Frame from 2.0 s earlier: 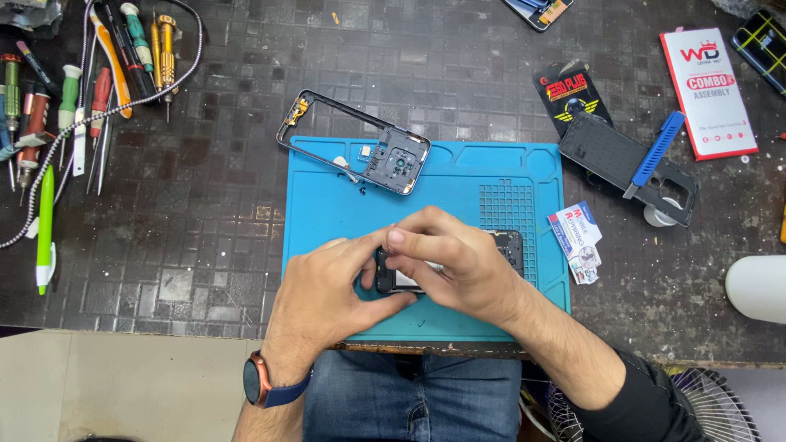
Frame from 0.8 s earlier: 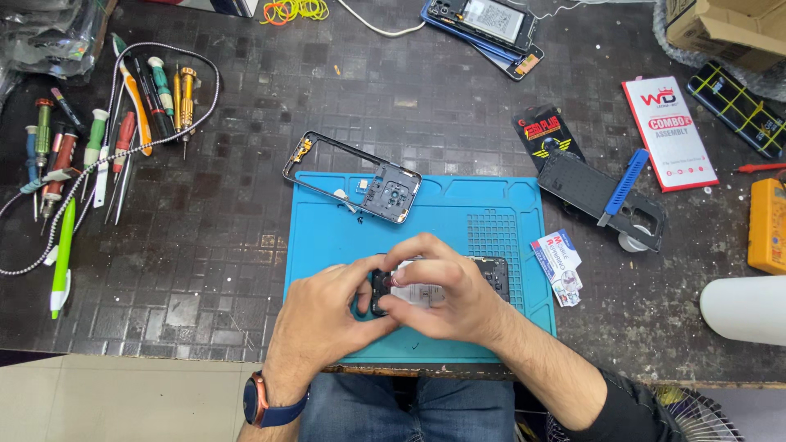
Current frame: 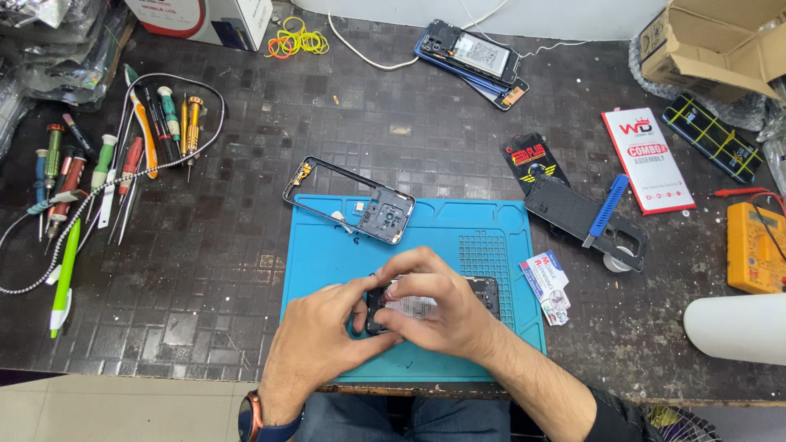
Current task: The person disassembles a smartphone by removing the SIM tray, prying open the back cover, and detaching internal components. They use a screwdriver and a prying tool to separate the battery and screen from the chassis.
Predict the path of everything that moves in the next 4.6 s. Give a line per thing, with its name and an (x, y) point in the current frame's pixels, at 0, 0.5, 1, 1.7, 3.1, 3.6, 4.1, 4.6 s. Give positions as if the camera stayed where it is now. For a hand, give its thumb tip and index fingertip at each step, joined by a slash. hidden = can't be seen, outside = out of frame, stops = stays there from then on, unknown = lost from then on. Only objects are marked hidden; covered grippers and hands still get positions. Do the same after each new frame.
pink precision screwdriver: (391, 291) (392, 279) (395, 282) (393, 284) (436, 239) (500, 180) (471, 183) (477, 193)
left hand: (396, 337)/(380, 283) (395, 341)/(384, 281) (396, 340)/(386, 278) (395, 340)/(382, 287) (373, 298)/(361, 296) (367, 295)/(360, 289) (360, 282)/(348, 286) (349, 262)/(337, 259)
right hand: (385, 310)/(397, 280) (387, 300)/(399, 270) (397, 299)/(405, 270) (388, 301)/(400, 277) (443, 242)/(463, 208) (503, 186)/(522, 178) (487, 199)/(502, 184) (465, 210)/(492, 186)

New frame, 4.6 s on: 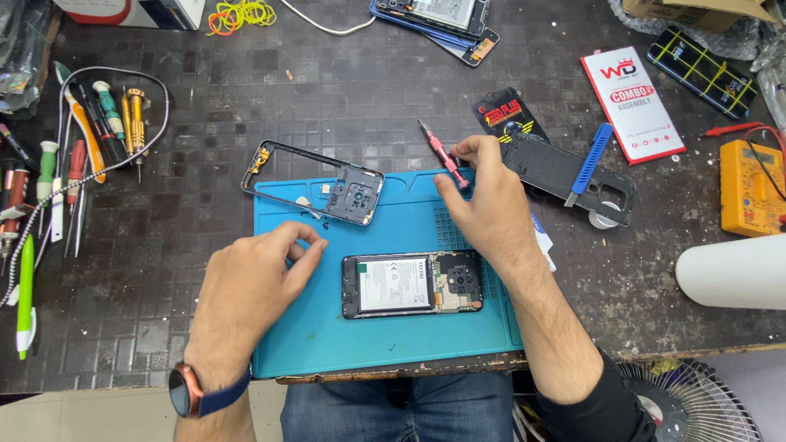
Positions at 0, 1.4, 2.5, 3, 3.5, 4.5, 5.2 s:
opened smartphone with white battery: (411, 284) (420, 285) (368, 256) (377, 261) (376, 263) (368, 268) (368, 269)
blue prying tool: (589, 162) (603, 147) (634, 145) (612, 136) (579, 149) (521, 370) (501, 385)
small black speaker cover: (350, 287) hidden (422, 307) (425, 313) stops
left hand: (321, 244)/(309, 242) (419, 333)/(387, 264) (393, 258)/(405, 236) (403, 273)/(417, 247) (395, 267)/(413, 243) (391, 271)/(404, 250) (384, 272)/(405, 250)
right hand: (439, 175)/(465, 147) (614, 170)/(620, 165) (594, 144)/(601, 135) (596, 133)/(595, 128) (533, 147)/(553, 137) (488, 361)/(505, 342) (461, 373)/(479, 360)

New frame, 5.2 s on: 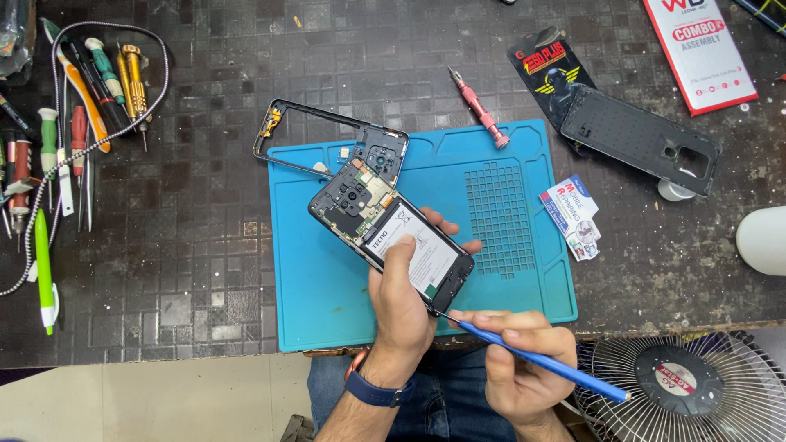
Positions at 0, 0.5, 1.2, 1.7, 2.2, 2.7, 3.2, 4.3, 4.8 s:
pink precision screwdriver: (479, 108) (479, 108) (479, 108) (479, 108) (479, 108) (479, 108) (476, 106) (519, 282) (502, 306)
blue prying tool: (538, 357) (501, 392) (436, 363) (433, 382) (446, 377) (608, 145) (563, 113) stops
right hand: (494, 344)/(512, 331) (464, 363)/(484, 355) (417, 388)/(419, 391) (424, 380)/(430, 396) (434, 401)/(441, 404) (589, 174)/(604, 154) (474, 137)/(497, 117) (493, 291)/(548, 249) (472, 311)/(510, 276)

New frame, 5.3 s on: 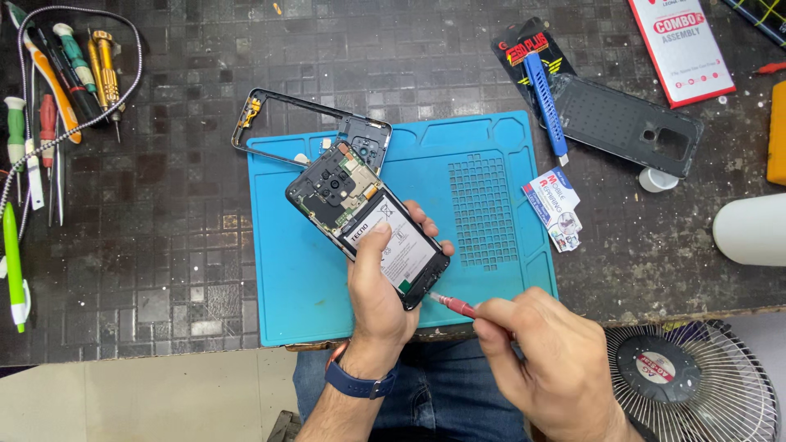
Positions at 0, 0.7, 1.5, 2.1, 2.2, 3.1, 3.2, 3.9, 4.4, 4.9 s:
pink precision screwdriver: (481, 316) (484, 315) (484, 317) (483, 315) (485, 317) (484, 316) (486, 317) (544, 279) (451, 291) (470, 105)
left hand: (382, 225)/(404, 204) (382, 225)/(403, 202) (380, 225)/(402, 204) (379, 225)/(400, 205) (380, 224)/(401, 203) (380, 224)/(403, 203) (381, 224)/(402, 203) (378, 224)/(404, 205) (360, 233)/(395, 186) (355, 227)/(396, 187)
right hand: (476, 318)/(486, 309) (482, 331)/(487, 310) (485, 337)/(479, 312) (469, 328)/(477, 303) (481, 338)/(480, 313) (483, 333)/(481, 309) (476, 335)/(483, 304) (548, 284)/(551, 265) (452, 299)/(440, 274) (460, 112)/(477, 82)

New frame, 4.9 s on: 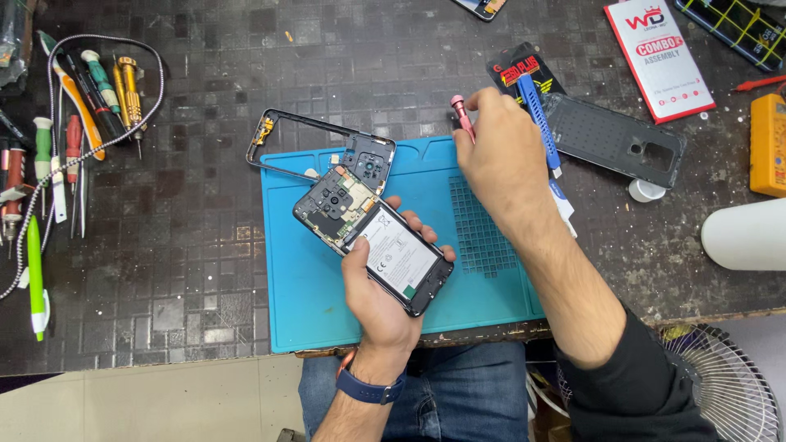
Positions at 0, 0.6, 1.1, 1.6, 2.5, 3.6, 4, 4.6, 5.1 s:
pink precision screwdriver: (468, 124) (473, 97) stops
blue prying tool: (539, 124) (539, 120) (574, 100) (531, 284) (453, 389) (431, 378) stops
left hand: (361, 238)/(399, 201) (370, 240)/(407, 201) (383, 240)/(409, 203) (384, 240)/(406, 201) (380, 240)/(397, 203) (380, 239)/(392, 202) (370, 237)/(384, 207) (358, 239)/(382, 205) (356, 241)/(386, 204)
right hand: (458, 130)/(474, 103) (528, 149)/(556, 125) (573, 132)/(583, 127) (517, 293)/(510, 275) (434, 387)/(453, 378) (417, 395)/(429, 395) (416, 402)/(425, 401) (407, 397)/(414, 399) (417, 402)/(420, 399)

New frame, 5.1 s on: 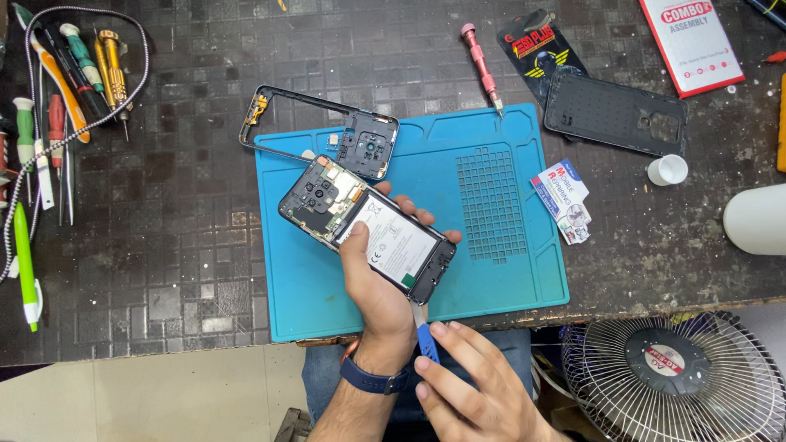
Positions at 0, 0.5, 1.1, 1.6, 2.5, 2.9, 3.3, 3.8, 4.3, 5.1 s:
opened smartphone with white battery: (367, 230) (376, 228) (376, 231) (371, 230) (369, 231) (369, 231) (369, 229) (369, 230) (370, 221) (393, 212)
blue prying tool: (432, 368) (464, 380) (486, 323) (497, 288) (437, 372) (428, 372) (431, 397) (463, 406) (590, 190) (553, 70)
small black speaker cover: (435, 271) (441, 270) (440, 274) (439, 272) (441, 273) (441, 274) (432, 291) (447, 302) hidden hidden
left hand: (357, 225)/(388, 186) (364, 226)/(396, 184) (366, 227)/(397, 188) (366, 228)/(392, 185) (370, 228)/(390, 187) (377, 228)/(391, 189) (375, 220)/(389, 186) (369, 221)/(387, 186) (337, 226)/(394, 176) (338, 209)/(418, 173)
right hand: (421, 390)/(425, 388) (451, 382)/(456, 375) (437, 329)/(462, 280) (427, 308)/(470, 258) (429, 308)/(436, 292) (439, 299)/(430, 293) (432, 317)/(422, 322) (450, 322)/(445, 338) (568, 171)/(585, 168) (564, 101)/(570, 63)

